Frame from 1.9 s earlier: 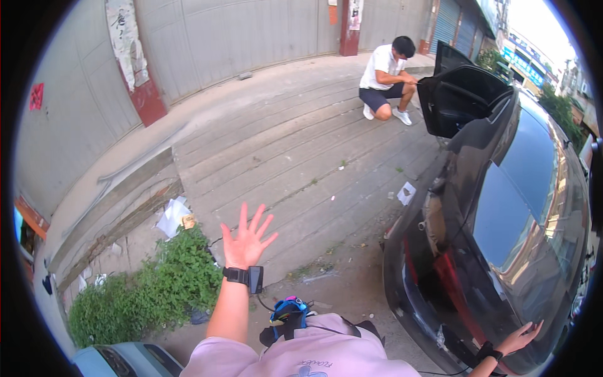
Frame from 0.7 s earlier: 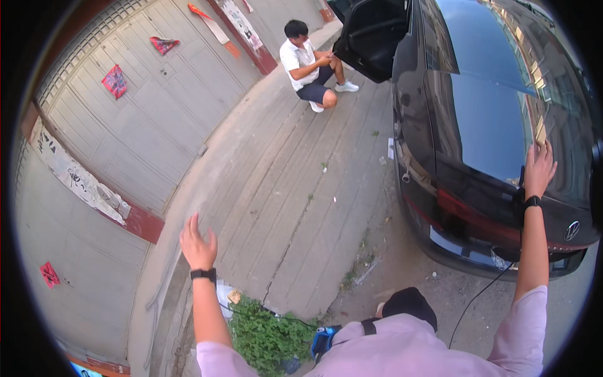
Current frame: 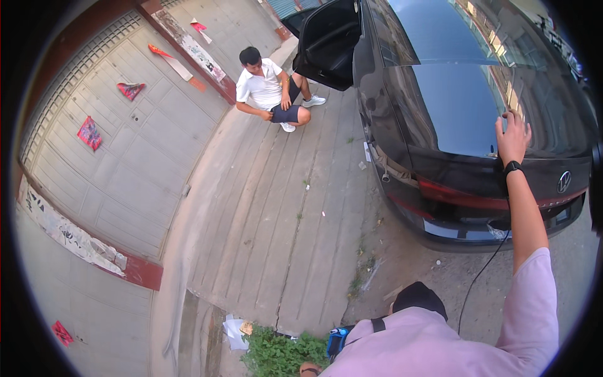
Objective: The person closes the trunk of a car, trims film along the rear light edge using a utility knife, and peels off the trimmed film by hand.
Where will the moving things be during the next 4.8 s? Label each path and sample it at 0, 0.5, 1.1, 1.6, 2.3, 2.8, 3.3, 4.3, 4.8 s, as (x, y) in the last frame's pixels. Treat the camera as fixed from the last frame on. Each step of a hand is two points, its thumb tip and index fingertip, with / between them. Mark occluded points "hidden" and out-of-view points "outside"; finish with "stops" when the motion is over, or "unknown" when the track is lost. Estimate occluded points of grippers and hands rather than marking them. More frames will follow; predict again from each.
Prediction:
left hand: (312, 359)/(307, 355) (299, 329)/(300, 334) (288, 295)/(281, 287) (312, 269)/(305, 255) (414, 185)/(414, 183) (415, 184)/(414, 186) (410, 185)/(409, 188) stops
right hand: (502, 119)/(508, 116) (501, 118)/(503, 117) (499, 117)/(501, 125) (507, 113)/(509, 118) (503, 129)/(503, 133) (505, 129)/(504, 133) (499, 136)/(497, 140) stops

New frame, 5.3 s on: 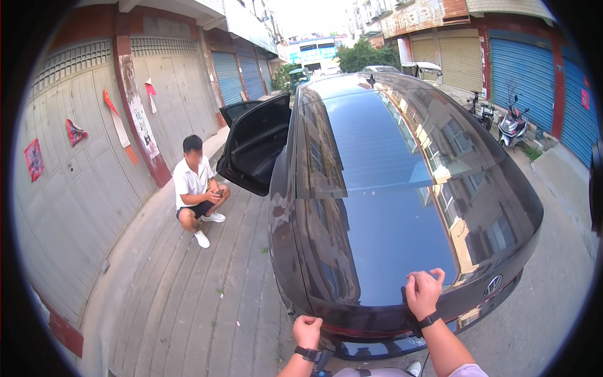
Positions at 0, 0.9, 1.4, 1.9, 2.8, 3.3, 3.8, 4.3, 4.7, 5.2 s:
left hand: (320, 320)/(315, 322) (314, 320)/(314, 323) (295, 320)/(297, 320) (291, 315)/(296, 317) (315, 343)/(309, 327) (358, 351)/(370, 323) (367, 328)/(370, 276) (270, 257)/(269, 252) (284, 252)/(281, 250) (281, 251)/(279, 250)
right hand: (415, 278)/(412, 281) (417, 278)/(415, 281) (425, 301)/(421, 302) (482, 309)/(467, 309) (500, 293)/(488, 292) (486, 327)/(496, 319) (392, 358)/(405, 337) (398, 354)/(411, 331) stops

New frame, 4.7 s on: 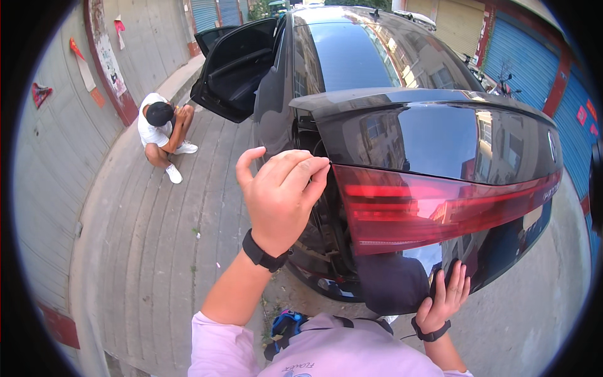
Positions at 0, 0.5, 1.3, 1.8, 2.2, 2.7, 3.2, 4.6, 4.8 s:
black car trunk lid: (443, 174) (444, 174) (444, 181) (416, 202) (403, 197) (413, 197) (414, 189) (416, 187) (412, 185)
left hand: (318, 170)/(321, 165) (320, 167)/(320, 165) (310, 165)/(309, 160) (202, 283)/(203, 278) (280, 351)/(278, 350) (284, 352)/(283, 354) (294, 356)/(296, 351) (302, 359)/(295, 360) (303, 364)/(295, 363)
right hand: (430, 297)/(442, 271) (430, 297)/(441, 271) (426, 300)/(436, 276) (397, 299)/(408, 282) (386, 298)/(386, 275) (383, 305)/(387, 295) (389, 306)/(390, 301) (409, 290)/(422, 291) (403, 286)/(412, 285)

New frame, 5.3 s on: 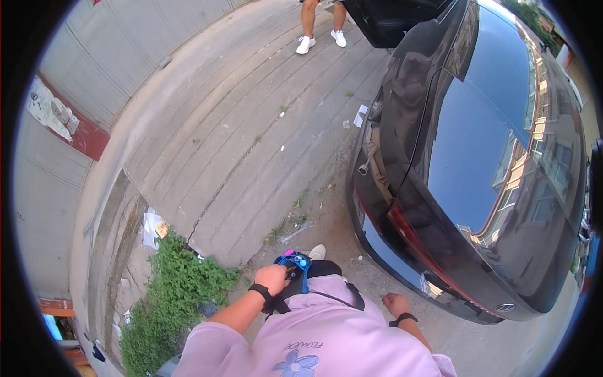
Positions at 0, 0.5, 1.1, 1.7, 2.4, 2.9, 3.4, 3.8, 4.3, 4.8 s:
slim utility knife with yellow slider: hidden hidden hidden (397, 141) (441, 110) (443, 96) (446, 86) (447, 88) (441, 104) (436, 138)
left hand: (287, 283)/(281, 277) (296, 268)/(298, 264) (301, 205)/(303, 204) (370, 121)/(374, 126) (343, 111)/(347, 116) (330, 105)/(333, 109) (329, 105)/(333, 109) (326, 105)/(329, 110) (331, 108)/(334, 113) (349, 118)/(351, 124)
right hand: (385, 298)/(387, 300) (399, 311)/(396, 314) (380, 287)/(377, 288) (386, 127)/(402, 113) (440, 108)/(439, 110) (445, 91)/(445, 96) (446, 85)/(449, 91) (447, 88)/(451, 93) (440, 105)/(445, 110) (435, 141)/(440, 146)

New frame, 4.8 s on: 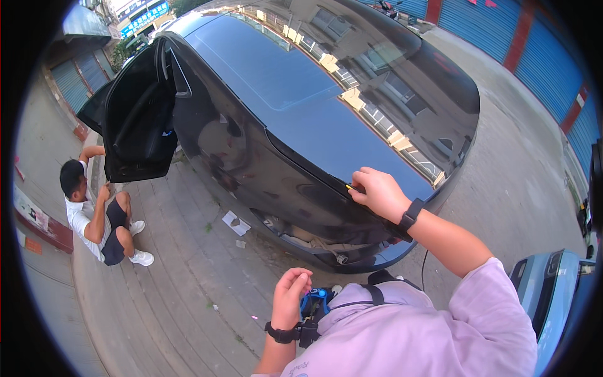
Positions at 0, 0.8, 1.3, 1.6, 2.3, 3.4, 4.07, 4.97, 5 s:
slim utility knife with yellow slider: (351, 189) (401, 236) (399, 253) (391, 256) (388, 262) (385, 264) (396, 257) (393, 249) (394, 246)
left hand: (305, 276)/(310, 274) (367, 254)/(369, 253) (385, 264)/(383, 263) (387, 258)/(385, 255) (386, 258)/(383, 256) (386, 259)/(382, 256) (383, 261)/(382, 256) (391, 266)/(395, 248) (392, 265)/(397, 248)
right hand: (356, 192)/(360, 188) (402, 242)/(407, 237) (398, 258)/(403, 253) (390, 262)/(396, 256) (386, 267)/(392, 264) (383, 269)/(389, 265) (400, 265)/(396, 255) (398, 261)/(393, 248) (400, 259)/(395, 245)

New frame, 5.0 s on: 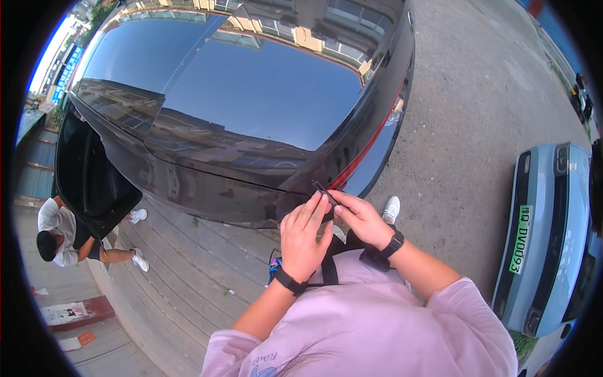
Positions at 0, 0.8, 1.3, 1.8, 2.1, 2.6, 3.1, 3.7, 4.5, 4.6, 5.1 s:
black car trunk lid: (283, 99) (283, 99) (283, 99) (283, 99) (283, 99) (283, 99) (283, 99) (305, 66) (320, 50) (308, 64) (296, 75)
slim utility knife with yellow slider: (328, 197) (402, 161) (421, 157) (422, 157) (419, 156) (418, 155) (414, 94) (409, 74) (433, 59) (453, 55) (464, 68)
left hand: (327, 225)/(324, 203) (312, 202)/(312, 205) (312, 207)/(313, 209) (312, 202)/(313, 208) (312, 202)/(311, 206) (309, 210)/(312, 212) (315, 213)/(316, 216) (359, 218)/(354, 203) (368, 197)/(344, 163) (370, 193)/(343, 159) (385, 168)/(336, 114)
right hand: (340, 211)/(330, 195) (408, 169)/(399, 163) (430, 160)/(424, 156) (430, 157)/(422, 154) (428, 160)/(420, 155) (424, 158)/(420, 154) (410, 80)/(402, 87) (412, 57)/(398, 62) (431, 46)/(423, 50) (454, 43)/(445, 41) (452, 97)/(440, 76)

